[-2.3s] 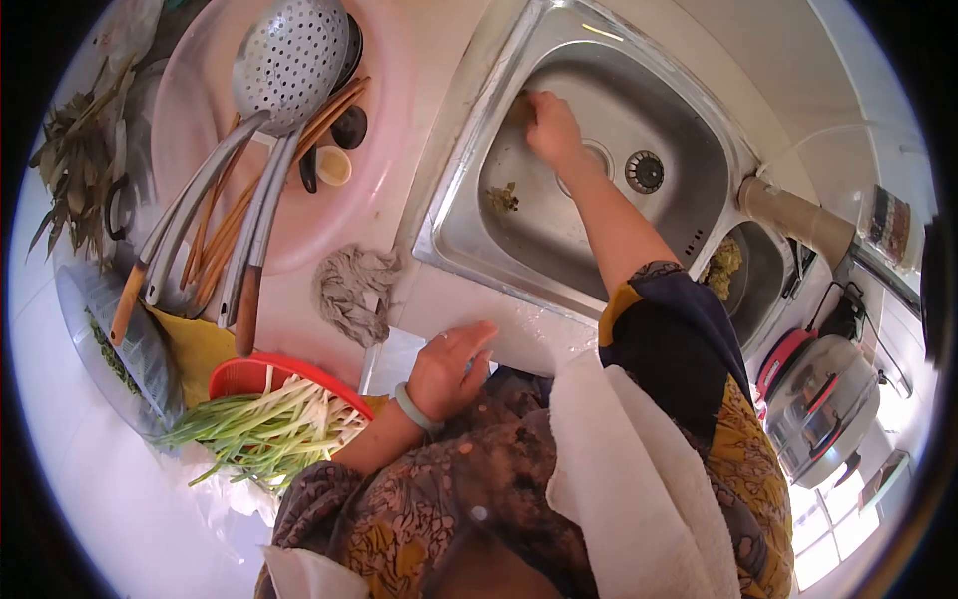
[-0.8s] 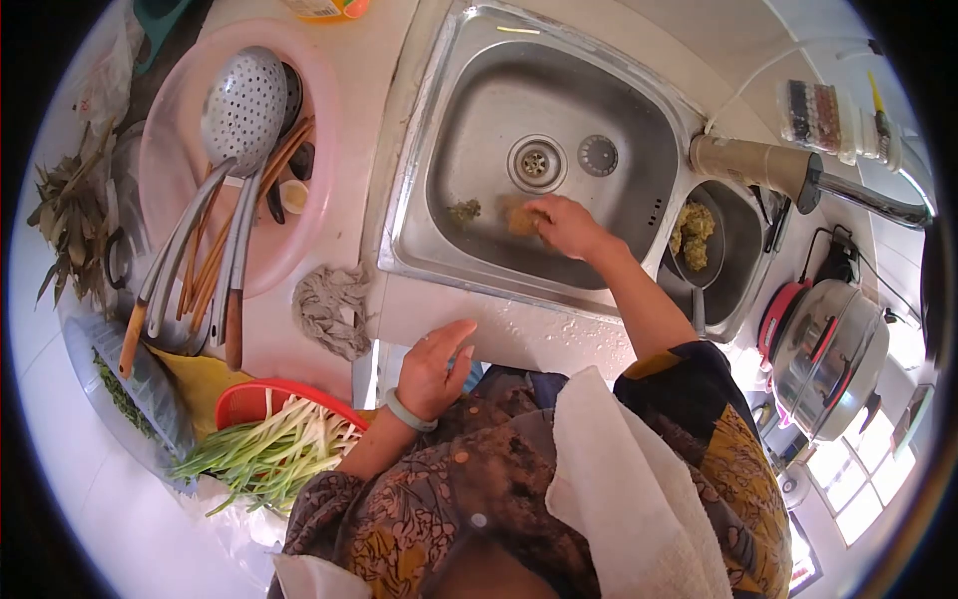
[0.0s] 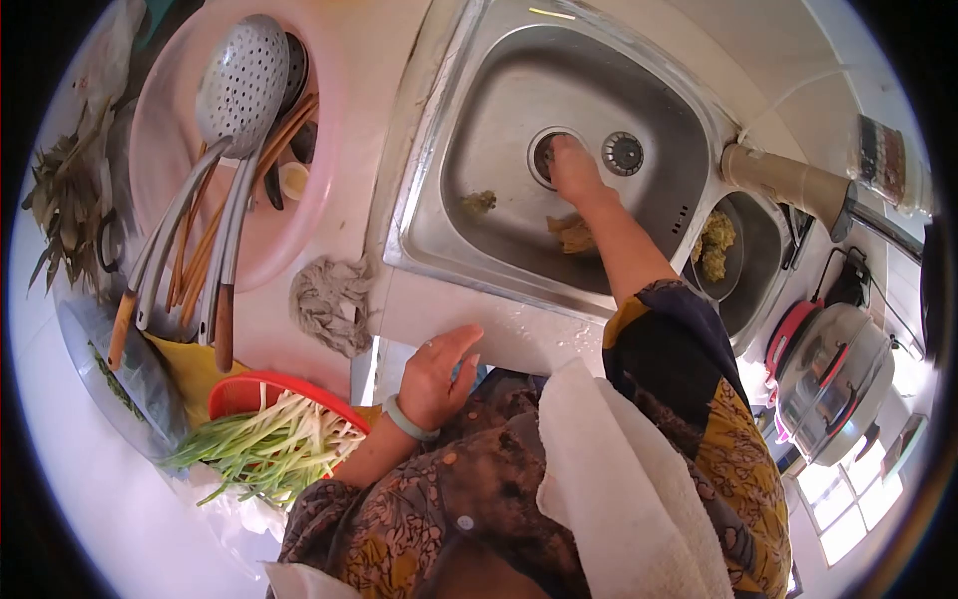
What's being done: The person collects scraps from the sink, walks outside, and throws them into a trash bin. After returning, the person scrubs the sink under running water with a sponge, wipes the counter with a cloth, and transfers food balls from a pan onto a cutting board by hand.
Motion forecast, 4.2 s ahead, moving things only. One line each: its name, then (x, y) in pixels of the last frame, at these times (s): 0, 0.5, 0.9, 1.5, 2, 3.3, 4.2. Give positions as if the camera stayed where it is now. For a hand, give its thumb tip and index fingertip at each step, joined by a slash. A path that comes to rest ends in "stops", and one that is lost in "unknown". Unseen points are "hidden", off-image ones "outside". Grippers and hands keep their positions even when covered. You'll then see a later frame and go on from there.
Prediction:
right hand: (553, 161)/(556, 149) (556, 156)/(556, 149) (552, 157)/(554, 149) (537, 177)/(533, 171) (557, 164)/(559, 153) (575, 153)/(578, 150) (625, 154)/(628, 147)

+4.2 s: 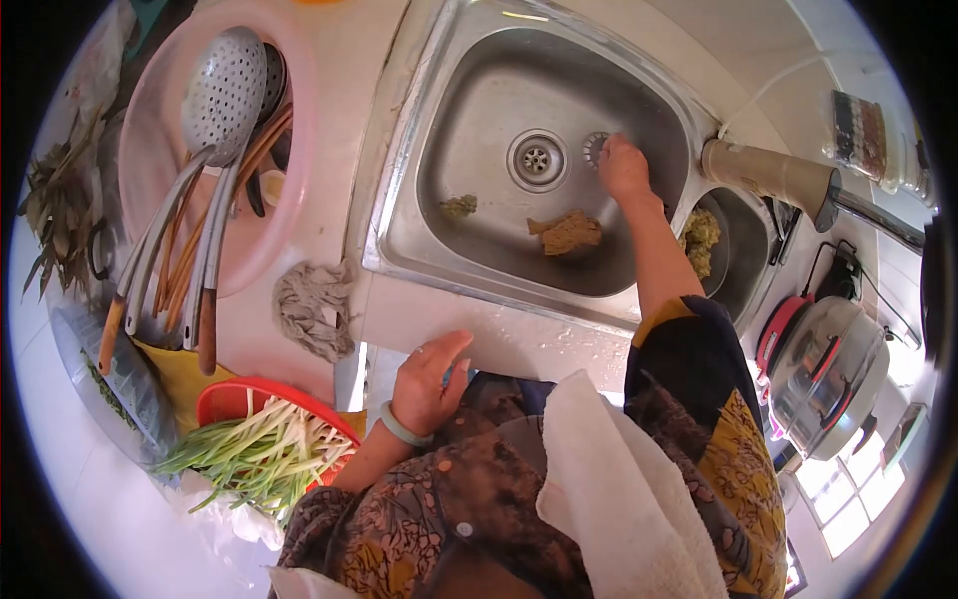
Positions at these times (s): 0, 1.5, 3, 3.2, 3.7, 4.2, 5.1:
clump of green food scraps: (458, 205) (450, 205) (574, 237) (607, 262) (666, 451) (642, 545) (668, 539)
round metal drain strainer: (597, 150) (538, 159) (538, 159) (538, 159) (538, 159) (538, 159) hidden
left hand: (463, 364)/(467, 338) (443, 366)/(447, 341) unknown
right hand: (605, 154)/(608, 147) (465, 214)/(453, 198) (583, 246)/(567, 219) (615, 274)/(604, 244) (663, 459)/(671, 439) (636, 546)/(650, 540) (665, 538)/(672, 537)

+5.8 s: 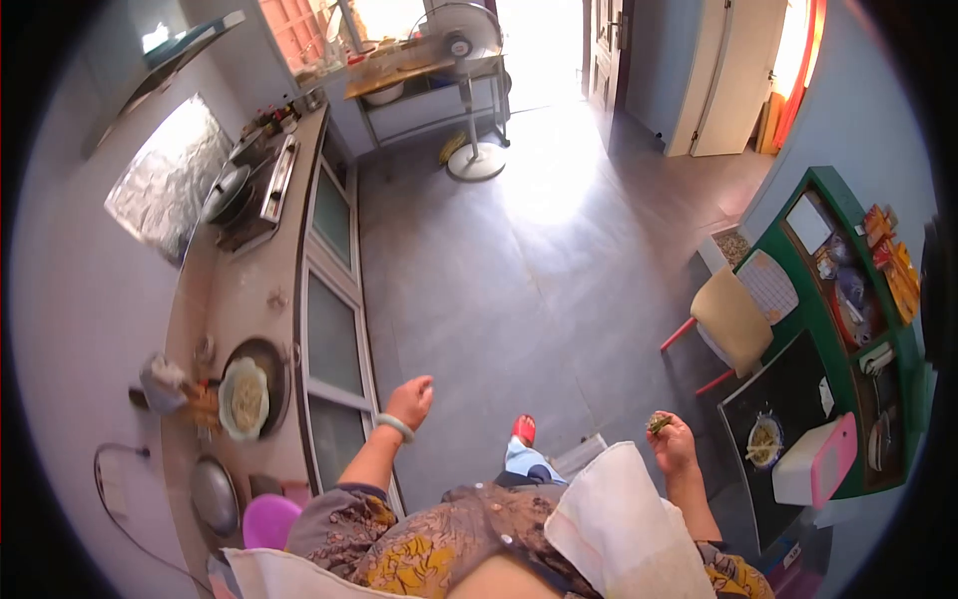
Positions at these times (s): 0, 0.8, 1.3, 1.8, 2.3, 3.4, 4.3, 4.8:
clump of green food scraps: (659, 424) (610, 145) (611, 82) (593, 52) (579, 32) (561, 18) (563, 13) (617, 3)
left hand: (428, 394)/(427, 384) (415, 212)/(412, 217) (483, 173)/(479, 178) outside outside outside outside outside/(576, 0)
right hand: (656, 425)/(656, 409) (612, 148)/(610, 142) (613, 83)/(609, 80) (595, 52)/(592, 50) (581, 33)/(578, 31) (562, 18)/(560, 17) (563, 13)/(563, 13) (616, 3)/(618, 2)

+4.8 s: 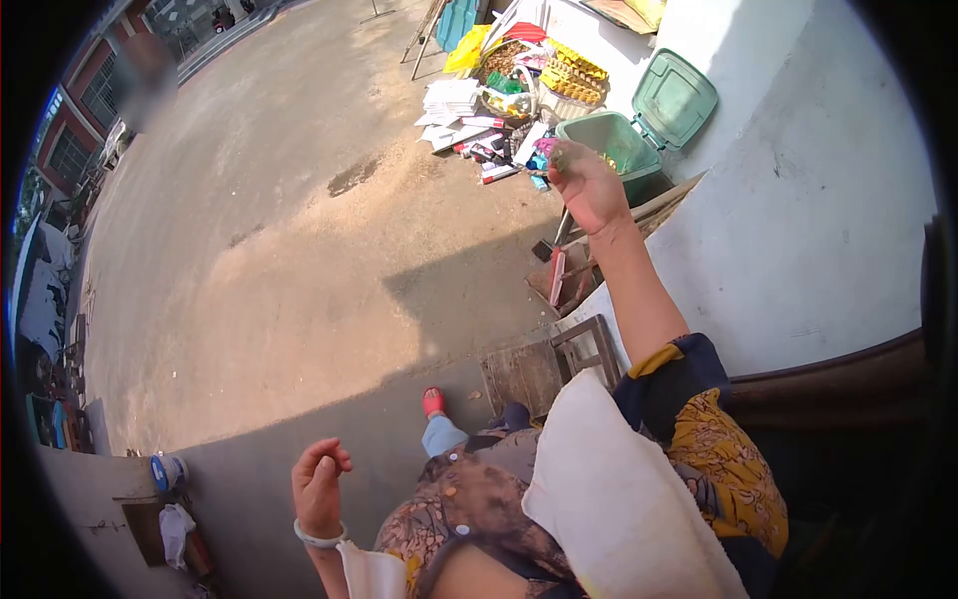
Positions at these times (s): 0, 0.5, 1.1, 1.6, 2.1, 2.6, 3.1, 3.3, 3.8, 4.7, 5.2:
left hand: (326, 457)/(334, 441) (306, 273)/(314, 272) (349, 239)/(358, 240) (312, 296)/(316, 297) (369, 379)/(371, 377) (536, 439)/(538, 433) (681, 463)/(679, 455) (701, 452)/(695, 448) (800, 421)/(795, 420) (843, 368)/(839, 370) (870, 343)/(867, 344)
right hand: (569, 161)/(561, 147) (573, 153)/(571, 147) (602, 56)/(606, 54) (469, 317)/(469, 321) outside (528, 592)/(535, 587) (612, 589)/(614, 585) (710, 561)/(710, 557) (796, 493)/(791, 491) (861, 454)/(859, 452) (862, 455)/(860, 455)

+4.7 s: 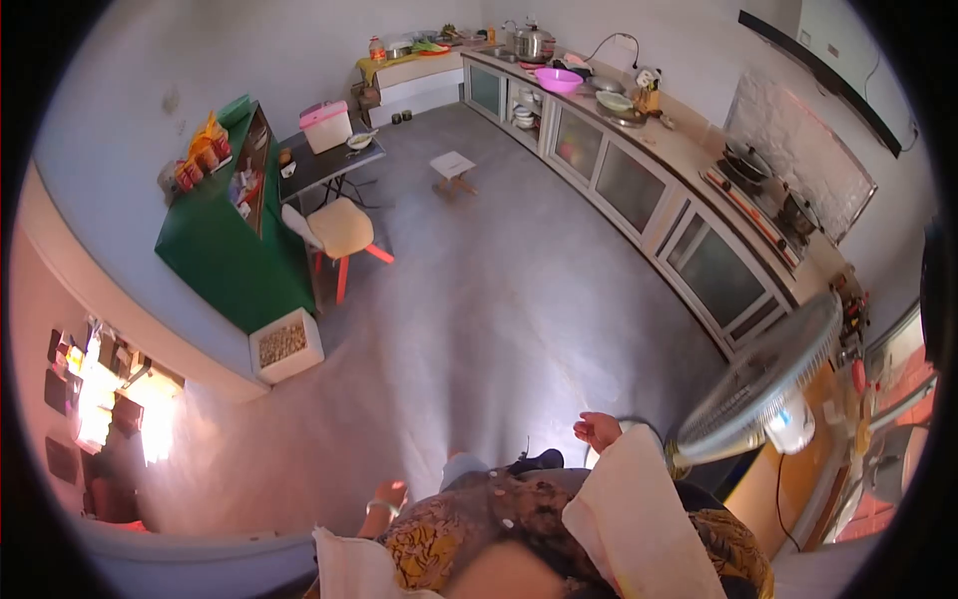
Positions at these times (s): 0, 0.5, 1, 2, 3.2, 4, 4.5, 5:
left hand: (403, 488)/(406, 490) (378, 308)/(380, 313) (429, 235)/(427, 239) (474, 136)/(472, 140) (427, 95)/(426, 99) (448, 51)/(448, 53) (462, 50)/(462, 52) (478, 46)/(480, 49)
right hand: (586, 417)/(581, 416) (591, 333)/(589, 336) (596, 211)/(594, 214) (552, 101)/(551, 104) (489, 48)/(487, 50) (513, 45)/(510, 46) (518, 52)/(515, 52) (498, 54)/(498, 55)

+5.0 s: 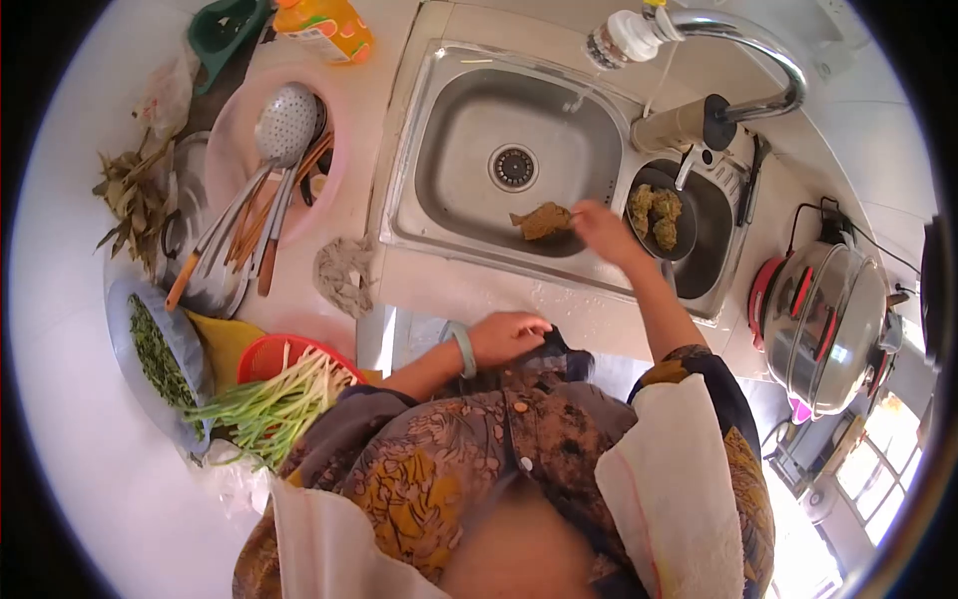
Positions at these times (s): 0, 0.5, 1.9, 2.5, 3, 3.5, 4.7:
brown dish sponge: (543, 222) (532, 216) (621, 232) (619, 246) (594, 209) (589, 138) (425, 199)
chrome gooseneck faucet: (753, 39) (753, 39) (764, 51) (758, 50) (754, 45) (751, 44) (769, 86)
left hand: (534, 335)/(542, 322) (468, 275)/(476, 261) (714, 66)/outside (699, 36)/(673, 21) (699, 48)/(666, 25) (698, 53)/(670, 29) (712, 47)/(694, 28)
right hand: (583, 213)/(576, 209) (537, 215)/(537, 212) (642, 236)/(635, 211) (637, 245)/(628, 226) (611, 205)/(601, 192) (609, 138)/(600, 133) (440, 163)/(446, 155)

